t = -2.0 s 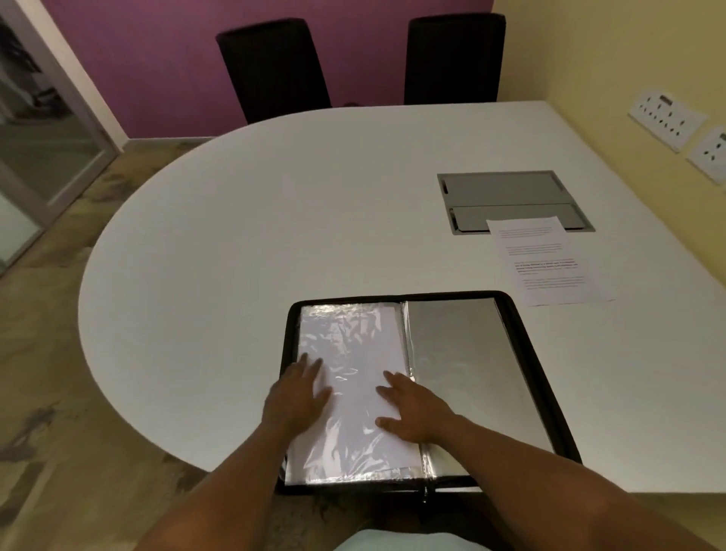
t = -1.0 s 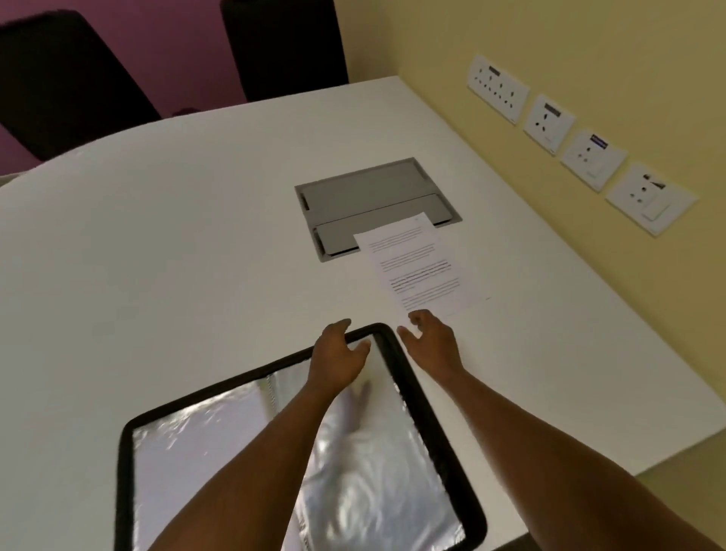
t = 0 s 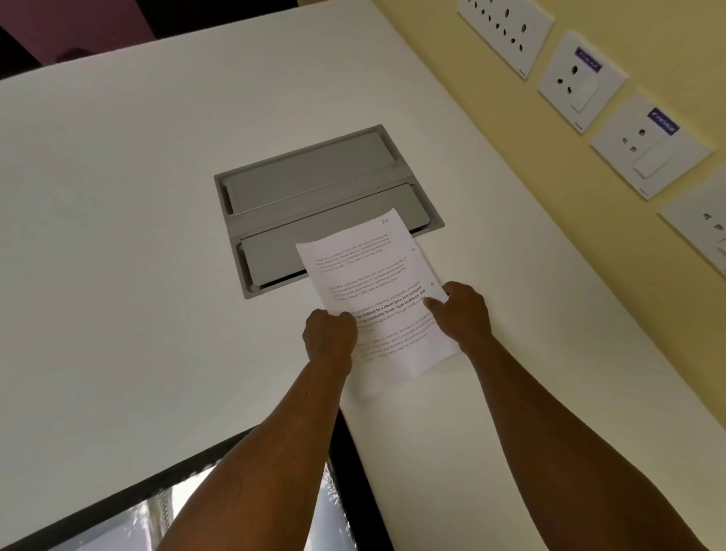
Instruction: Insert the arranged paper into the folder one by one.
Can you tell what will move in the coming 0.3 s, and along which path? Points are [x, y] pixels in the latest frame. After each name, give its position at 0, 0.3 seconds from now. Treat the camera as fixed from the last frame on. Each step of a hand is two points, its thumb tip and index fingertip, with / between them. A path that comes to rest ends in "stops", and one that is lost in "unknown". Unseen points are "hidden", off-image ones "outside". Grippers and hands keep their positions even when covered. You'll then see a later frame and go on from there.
left hand: [345, 313]/[338, 316] [315, 315]/[314, 324]
right hand: [427, 297]/[444, 291] [418, 313]/[426, 322]

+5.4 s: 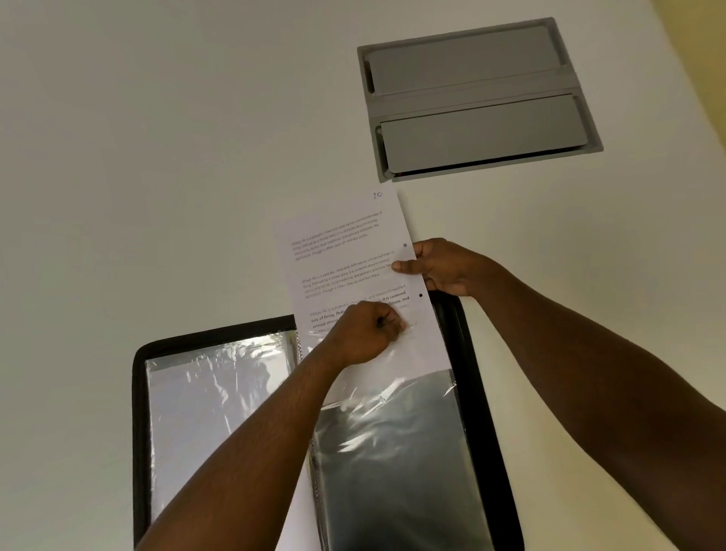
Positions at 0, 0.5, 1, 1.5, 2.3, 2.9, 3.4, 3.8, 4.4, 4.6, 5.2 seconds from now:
printed paper sheet: [361, 290] [373, 359] [382, 410] [394, 444] [407, 390] [407, 390] [407, 390] [407, 390] [407, 390] [407, 390] hidden
black zippered portfolio folder: [315, 437] [315, 437] [315, 437] [315, 437] [315, 437] [324, 441] [348, 368] [351, 366] [348, 370] [336, 399] [327, 403]
left hand: [401, 323]/[400, 333] [399, 318]/[401, 323] [395, 319]/[398, 323] [395, 320]/[388, 302] [210, 473]/[183, 452] [152, 501]/[150, 505] [210, 449]/[190, 449] [212, 435]/[207, 438] [220, 440]/[211, 432] [236, 453]/[241, 439] [392, 445]/[387, 400]
right hand: [394, 268]/[389, 261] [397, 301]/[394, 289] [383, 298]/[381, 296] [394, 290]/[390, 292] [439, 409]/[465, 368] [485, 453]/[490, 417] [429, 393]/[456, 360] [268, 478]/[279, 423] [260, 473]/[277, 424] [236, 466]/[259, 421] [473, 395]/[469, 379]

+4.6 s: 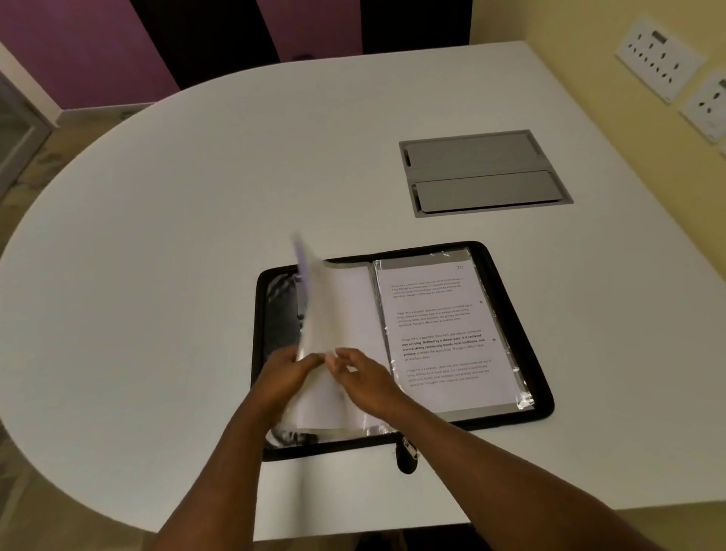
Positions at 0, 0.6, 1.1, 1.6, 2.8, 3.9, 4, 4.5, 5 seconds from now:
black zippered portfolio folder: [388, 345] [381, 347] [383, 346] [387, 349] [442, 344] [456, 320] stops
left hand: [324, 353]/[324, 352] [435, 355]/[430, 334] [424, 390]/[420, 358] [270, 393]/[245, 403] [357, 340]/[354, 296] [441, 330]/[426, 300] [438, 331]/[423, 301] [439, 328]/[421, 299] [421, 348]/[402, 320]
right hand: [327, 355]/[335, 347] [492, 333]/[489, 327] [498, 351]/[504, 334] [489, 384]/[513, 367] [350, 359]/[368, 301] [506, 311]/[515, 295] [496, 318]/[506, 300] [477, 326]/[497, 298] [468, 357]/[475, 363]

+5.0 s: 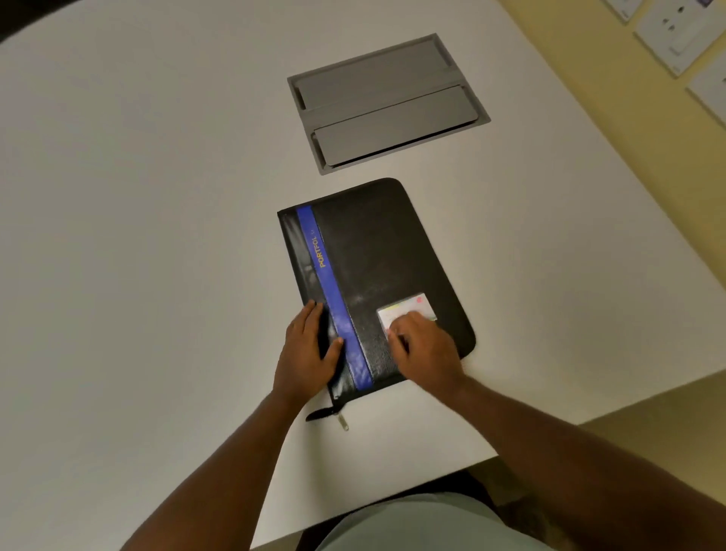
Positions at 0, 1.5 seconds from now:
left hand: [342, 333]/[320, 305] [294, 413]/[304, 407]
right hand: [391, 332]/[399, 336] [470, 338]/[480, 338]

